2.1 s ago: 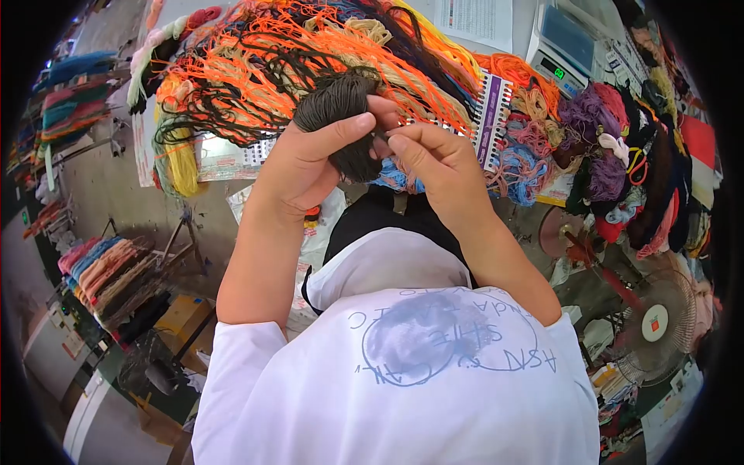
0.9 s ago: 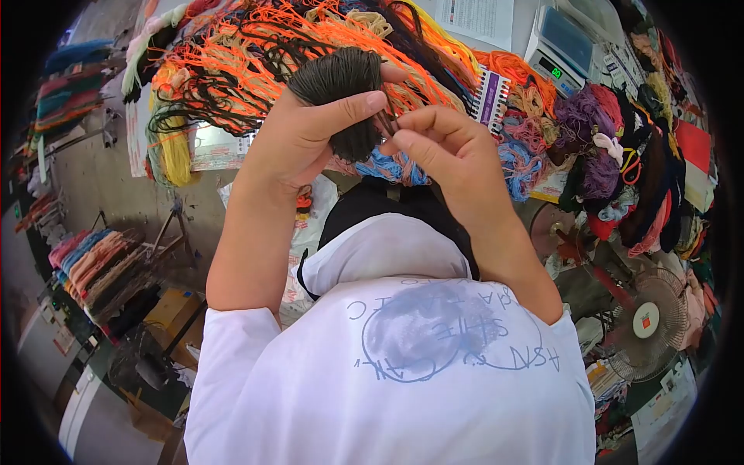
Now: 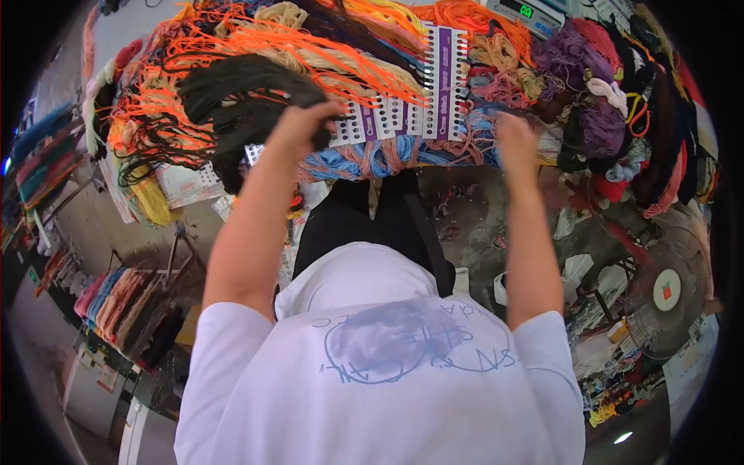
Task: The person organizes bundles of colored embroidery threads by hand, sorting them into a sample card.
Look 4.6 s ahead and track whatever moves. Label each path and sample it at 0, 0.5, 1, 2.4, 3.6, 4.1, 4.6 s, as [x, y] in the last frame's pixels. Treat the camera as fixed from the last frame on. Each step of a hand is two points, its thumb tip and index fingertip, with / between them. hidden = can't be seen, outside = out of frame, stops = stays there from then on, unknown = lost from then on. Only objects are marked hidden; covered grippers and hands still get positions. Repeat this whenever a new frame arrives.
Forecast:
dark green thread bundle: [250, 99] [280, 107] [270, 106] [237, 150] [189, 229] [196, 213] [204, 213]
dark green thread strand: [389, 116] [420, 103] [388, 111] hidden hidden hidden hidden
dark green thread strand: hidden hidden hidden hidden [278, 230] [291, 229] [301, 213]
left hand: [334, 106]/[335, 100] [380, 116]/[378, 115] [326, 106]/[333, 102] [236, 151]/[286, 136] [235, 252]/[251, 181] [236, 225]/[261, 169] [204, 197]/[266, 152]
right hand: [506, 127]/[501, 116] [387, 113]/[392, 112] [407, 117]/[406, 105] [293, 202]/[296, 181] [308, 243]/[280, 243] [299, 256]/[284, 231] [285, 242]/[286, 225]

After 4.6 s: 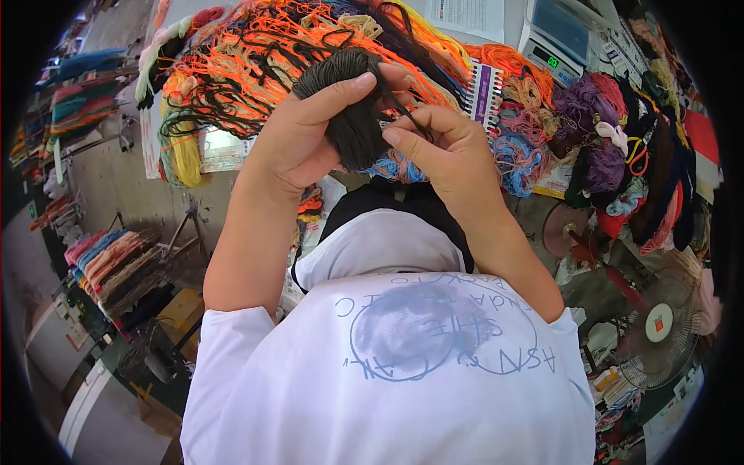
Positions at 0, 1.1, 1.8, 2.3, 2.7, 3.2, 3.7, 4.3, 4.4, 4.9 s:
dark green thread bundle: [344, 93] [297, 88] [362, 102] [359, 99] [370, 93] [345, 85] [381, 66] [310, 97] [303, 99] [283, 91]
dark green thread strand: [409, 119] hidden [472, 116] [443, 119] [445, 115] [414, 108] hidden hidden hidden hidden
left hand: [365, 74]/[400, 75] [233, 50]/[230, 55] [436, 129]/[431, 129] [416, 113]/[416, 111] [431, 116]/[432, 109] [328, 72]/[327, 75] [386, 65]/[413, 69] [326, 91]/[354, 83] [317, 91]/[344, 80] [310, 96]/[336, 64]
right hand: [392, 133]/[391, 129] [637, 220]/[633, 213] [446, 124]/[449, 125] [450, 131]/[449, 122] [454, 122]/[456, 117] [456, 127]/[453, 119] [403, 105]/[407, 92] [377, 110]/[371, 116] [373, 111]/[365, 119] [361, 128]/[351, 124]

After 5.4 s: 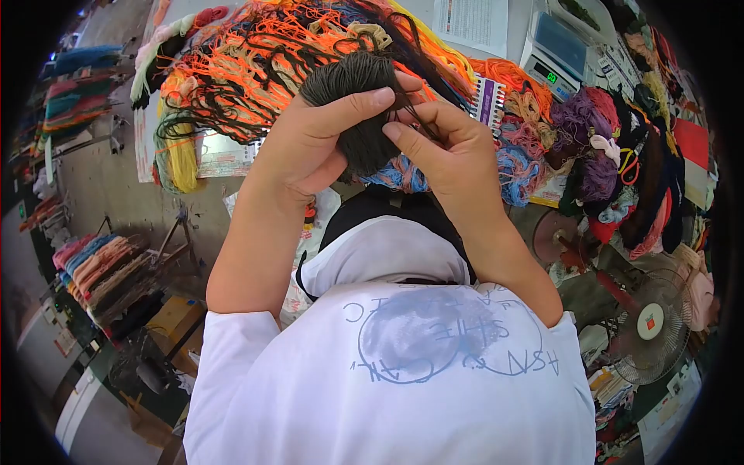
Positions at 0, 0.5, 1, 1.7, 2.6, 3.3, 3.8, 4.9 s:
dark green thread bundle: [353, 95] [350, 106] [361, 68] [385, 106] [398, 106] [426, 84] [384, 101] [390, 104]
dark green thread strand: [421, 123] [479, 138] [480, 134] [480, 131] [468, 143] hidden hidden hidden
dark green thread strand: hidden hidden hidden hidden hidden hidden [429, 134] [444, 128]
left hand: [389, 90]/[408, 80] [305, 71]/[294, 80] [393, 71]/[392, 75] [460, 142]/[456, 143] [461, 143]/[459, 139] [436, 82]/[454, 91] [414, 108]/[429, 89] [431, 120]/[438, 85]
right hand: [389, 134]/[395, 118] [549, 179]/[540, 173] [587, 202]/[589, 194] [465, 143]/[466, 144] [475, 147]/[478, 139] [463, 122]/[463, 114] [441, 144]/[426, 142] [461, 150]/[444, 145]

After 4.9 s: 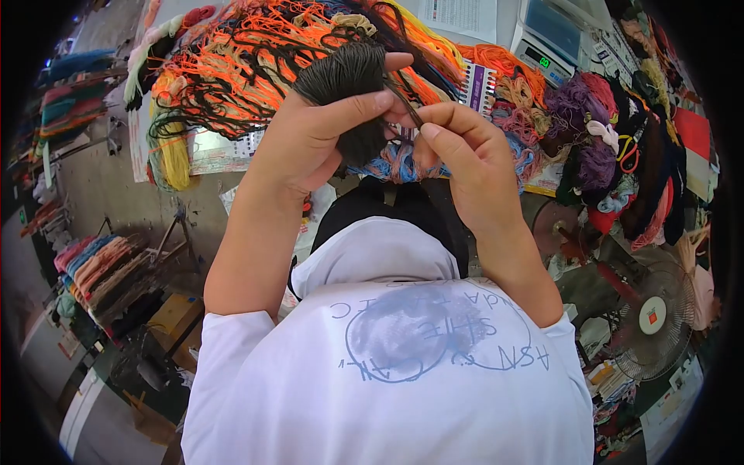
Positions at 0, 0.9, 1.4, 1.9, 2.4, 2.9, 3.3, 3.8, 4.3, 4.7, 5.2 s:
dark green thread bundle: [345, 86] [345, 75] [349, 75] [361, 75] [379, 73] [309, 86] [343, 59] [378, 95] [384, 99] [403, 91] [379, 79]
dark green thread strand: [407, 107] [409, 95] [418, 96] [422, 92] [431, 95] [538, 150] [510, 143] [473, 134] [466, 135] [474, 130] [436, 113]
left hand: [387, 98]/[400, 63] [385, 93]/[395, 45] [398, 103]/[399, 49] [410, 111]/[410, 56] [418, 116]/[429, 66] [222, 47]/[221, 53] [383, 65]/[384, 62] [454, 136]/[451, 140] [451, 126]/[449, 129] [457, 126]/[458, 116] [359, 71]/[356, 72]
right hand: [427, 130]/[409, 125] [409, 116]/[404, 116] [424, 112]/[419, 115] [430, 123]/[432, 119] [444, 120]/[443, 118] [617, 223]/[614, 219] [580, 187]/[579, 175] [465, 133]/[466, 135] [469, 141]/[469, 134] [478, 136]/[480, 132] [472, 139]/[475, 130]

